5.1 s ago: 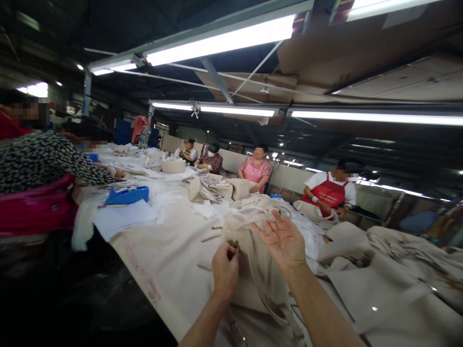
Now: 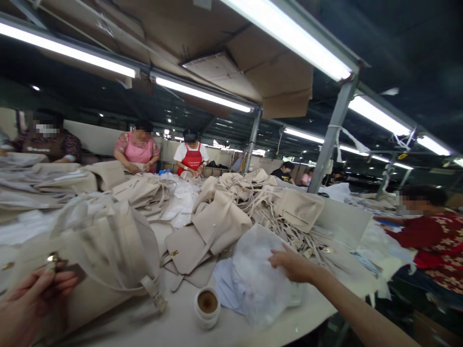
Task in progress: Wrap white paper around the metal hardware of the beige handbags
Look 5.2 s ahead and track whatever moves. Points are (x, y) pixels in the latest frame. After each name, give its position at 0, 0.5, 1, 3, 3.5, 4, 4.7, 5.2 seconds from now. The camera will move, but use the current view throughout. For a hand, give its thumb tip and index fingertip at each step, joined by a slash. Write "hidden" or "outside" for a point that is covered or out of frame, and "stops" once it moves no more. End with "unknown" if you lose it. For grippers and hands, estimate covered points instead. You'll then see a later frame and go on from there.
wad of white paper: hidden hidden hidden hidden (254, 260) (198, 241) hidden hidden

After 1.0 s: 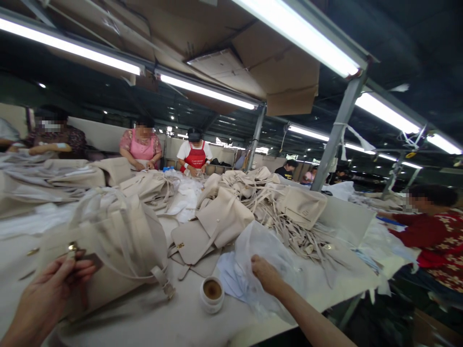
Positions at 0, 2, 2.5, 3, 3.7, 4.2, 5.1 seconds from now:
wad of white paper: hidden hidden (256, 253) (204, 234) hidden hidden hidden

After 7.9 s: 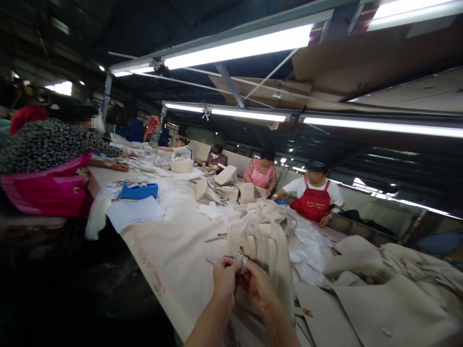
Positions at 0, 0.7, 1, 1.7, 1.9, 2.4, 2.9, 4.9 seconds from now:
left hand: (244, 257)/(235, 267) (241, 258)/(236, 267) (238, 264)/(245, 269) unknown

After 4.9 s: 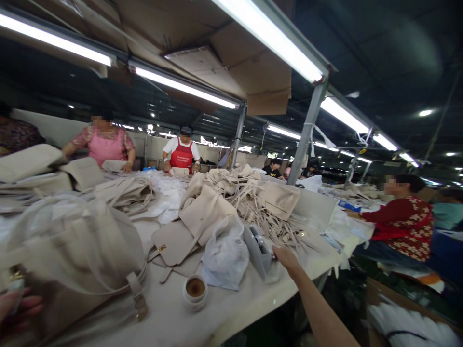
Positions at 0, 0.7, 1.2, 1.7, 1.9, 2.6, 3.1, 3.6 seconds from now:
beige handbag: hidden (61, 273) (83, 260) (87, 262) (83, 263) stops
small piece of white paper: hidden (1, 296) outside outside outside (12, 307) outside (20, 311)

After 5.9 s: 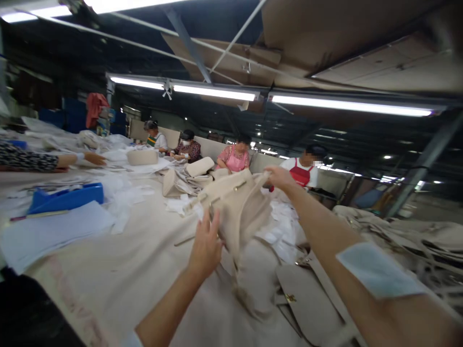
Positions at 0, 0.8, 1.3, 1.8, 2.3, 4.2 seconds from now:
beige handbag: (333, 299) (374, 292) (370, 292) (404, 255) outside outside
left hand: (218, 246)/(217, 215) (201, 323)/(208, 303) unknown
right hand: (265, 178)/(261, 177) (418, 312)/(405, 313) (419, 279)/(411, 280) (408, 198)/(411, 203) (338, 227)/(343, 234) (246, 338)/outside

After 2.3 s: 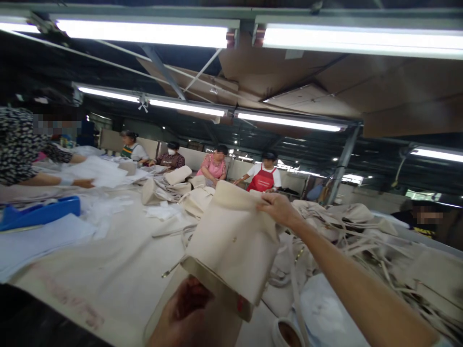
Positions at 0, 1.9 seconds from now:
beige handbag: (233, 246) (203, 292)
left hand: (204, 307)/(205, 284) (196, 292)/(204, 293)
right hand: (260, 204)/(263, 208) (209, 281)/(210, 292)

